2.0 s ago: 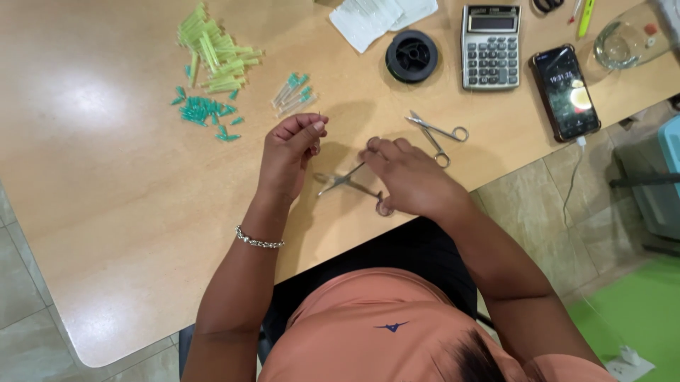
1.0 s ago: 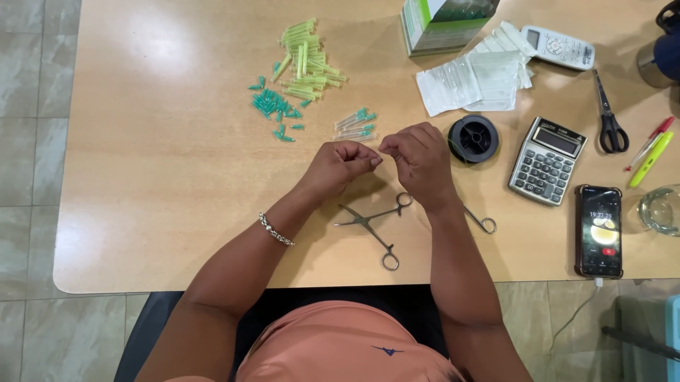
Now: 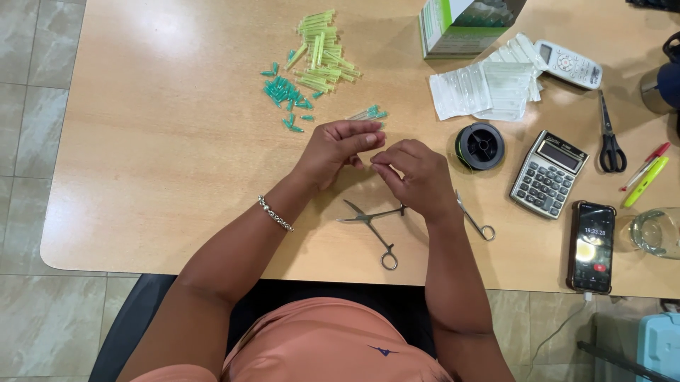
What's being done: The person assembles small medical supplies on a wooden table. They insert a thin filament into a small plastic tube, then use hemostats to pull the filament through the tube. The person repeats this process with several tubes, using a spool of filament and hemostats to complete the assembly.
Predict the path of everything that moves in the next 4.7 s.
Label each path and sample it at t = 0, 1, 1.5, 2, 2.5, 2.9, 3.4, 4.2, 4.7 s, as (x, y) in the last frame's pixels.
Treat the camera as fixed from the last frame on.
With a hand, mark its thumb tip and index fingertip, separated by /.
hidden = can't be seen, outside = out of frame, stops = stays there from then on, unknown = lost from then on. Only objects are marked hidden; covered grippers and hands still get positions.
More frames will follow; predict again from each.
small coil of neon filament: (376, 151) (397, 159) (388, 157) (382, 148) (372, 135) (395, 151) (377, 151) (381, 155) (382, 162)
left hand: (375, 140)/(378, 126) (388, 178)/(397, 163) (382, 165)/(391, 151) (377, 151)/(384, 136) (373, 137)/(378, 121) (386, 172)/(393, 162) (377, 148)/(383, 136) (378, 164)/(385, 155) (382, 174)/(387, 164)
right hand: (375, 162)/(378, 160) (400, 145)/(398, 149) (394, 150)/(393, 158) (386, 151)/(387, 157) (378, 153)/(381, 157) (399, 139)/(401, 142) (378, 154)/(380, 156) (406, 146)/(408, 128) (383, 170)/(382, 137)

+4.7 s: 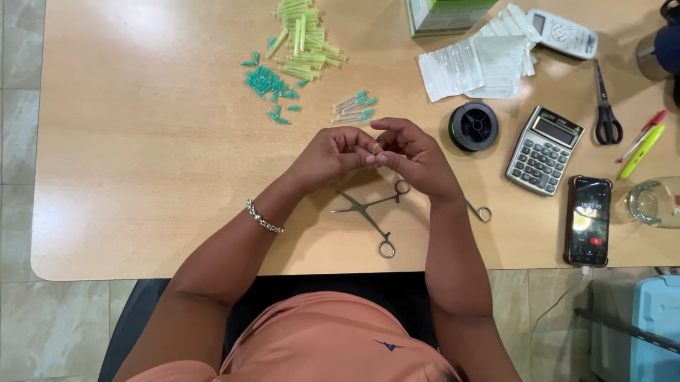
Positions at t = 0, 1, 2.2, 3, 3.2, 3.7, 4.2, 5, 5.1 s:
small clear plastic tube: hidden hidden hidden (360, 116) (360, 116) (369, 118) (378, 120) (388, 124) (389, 125)
small coil of neon filament: (376, 149) (379, 138) (363, 140) (370, 137) (398, 123) (407, 117) (404, 119) (395, 123) (394, 124)
left hand: (377, 161)/(381, 151) (376, 148)/(376, 135) (365, 144)/(368, 142) (370, 145)/(368, 139) (358, 131)/(359, 127) (368, 129)/(368, 128) (374, 124)/(377, 117) (382, 127)/(386, 124) (382, 127)/(387, 124)
right hand: (377, 157)/(375, 123) (381, 135)/(383, 135) (366, 146)/(364, 134) (374, 133)/(375, 134) (401, 119)/(402, 123) (411, 112)/(413, 117) (409, 113)/(411, 118) (399, 118)/(400, 122) (398, 117)/(400, 122)

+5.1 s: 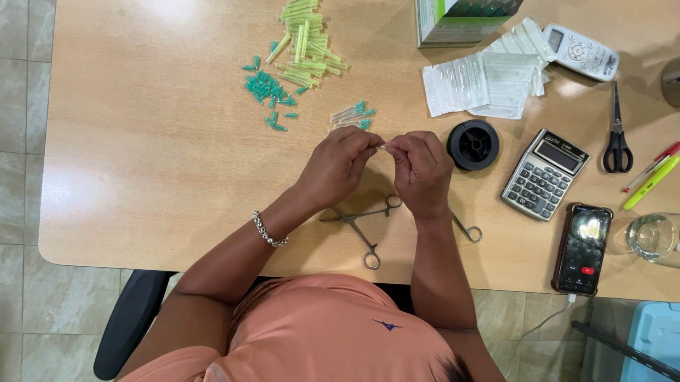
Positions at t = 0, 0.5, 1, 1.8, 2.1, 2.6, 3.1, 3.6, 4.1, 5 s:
small clear plastic tube: (379, 147) (376, 147) (366, 153) (366, 157) (370, 155) (371, 160) (369, 160) (370, 162) (368, 162) (361, 159)
small coil of neon filament: (386, 146) (380, 147) (369, 152) (370, 155) (373, 152) (373, 157) (372, 157) (372, 159) (371, 159) (364, 156)
left hand: (375, 147)/(380, 144) (372, 146)/(376, 144) (364, 152)/(368, 151) (368, 154)/(371, 155) (362, 155)/(375, 153) (367, 158)/(370, 160) (365, 159)/(367, 163) (365, 160)/(368, 165) (365, 160)/(367, 165) (359, 155)/(374, 140)
right hand: (389, 141)/(392, 145) (382, 145)/(386, 146) (373, 149)/(376, 148) (365, 159)/(374, 139) (380, 153)/(384, 140) (372, 165)/(377, 146) (372, 166)/(378, 151) (366, 166)/(374, 146) (366, 165)/(373, 155) (365, 160)/(369, 153)

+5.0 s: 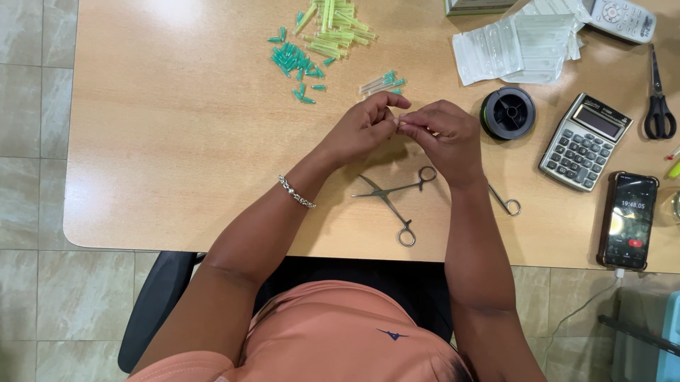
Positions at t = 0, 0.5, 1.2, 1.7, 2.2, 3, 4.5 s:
small clear plastic tube: (397, 122) (407, 119) (406, 118) (406, 116) (405, 114) (401, 110) (325, 21)
small coil of neon filament: (397, 122) (407, 119) (406, 118) (406, 116) (405, 114) (401, 110) (325, 21)
left hand: (392, 123)/(407, 106) (398, 121)/(400, 121) (402, 120)/(401, 120) (402, 121)/(401, 121) (401, 118)/(401, 119) (400, 112)/(401, 114) (328, 9)/(333, 12)
right hand: (399, 124)/(405, 117) (402, 126)/(408, 111) (405, 121)/(412, 109) (406, 121)/(410, 112) (405, 118)/(410, 110) (403, 113)/(405, 111) (411, 112)/(412, 105)

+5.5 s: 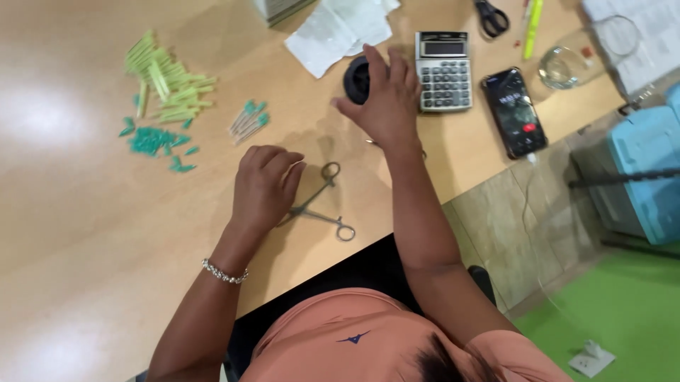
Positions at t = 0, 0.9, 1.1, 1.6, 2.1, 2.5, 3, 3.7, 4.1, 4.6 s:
black spool of neon green filament: (367, 81) (326, 150) (361, 144) (476, 117) (453, 95) (452, 87) (457, 92) (456, 83) (459, 81) (454, 78)
left hand: (302, 162)/(301, 159) (333, 203)/(322, 139) (321, 190)/(322, 171) (207, 136)/(206, 125) (363, 149)/(360, 122) (408, 143)/(402, 124) (324, 92)/(332, 98) (403, 170)/(409, 136) (403, 140)/(401, 114) (417, 134)/(411, 113)
right hand: (335, 99)/(367, 47) (313, 194)/(342, 104) (341, 183)/(375, 113) (482, 122)/(498, 100) (449, 94)/(474, 77) (449, 83)/(474, 70) (445, 95)/(487, 65) (457, 77)/(479, 69) (461, 74)/(478, 69) (458, 72)/(469, 72)

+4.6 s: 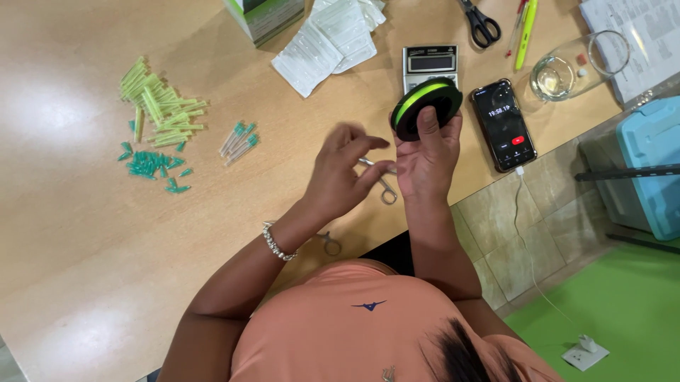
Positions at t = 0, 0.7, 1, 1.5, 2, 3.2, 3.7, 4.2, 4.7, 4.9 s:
black spool of neon green filament: (426, 108) (422, 110) (420, 93) (439, 83) (447, 80) (399, 94) (400, 96) (388, 98) (369, 109) (363, 113)
left hand: (391, 163)/(385, 141) (294, 166)/(299, 160) (147, 164)/(158, 164) outside/(9, 196) outside unknown
right hand: (429, 104)/(441, 101) (432, 105)/(436, 100) (429, 98)/(427, 79) (444, 89)/(444, 64) (454, 86)/(455, 67) (411, 87)/(421, 81) (410, 91)/(423, 87) (399, 93)/(415, 85) (375, 107)/(397, 97) (369, 108)/(389, 99)

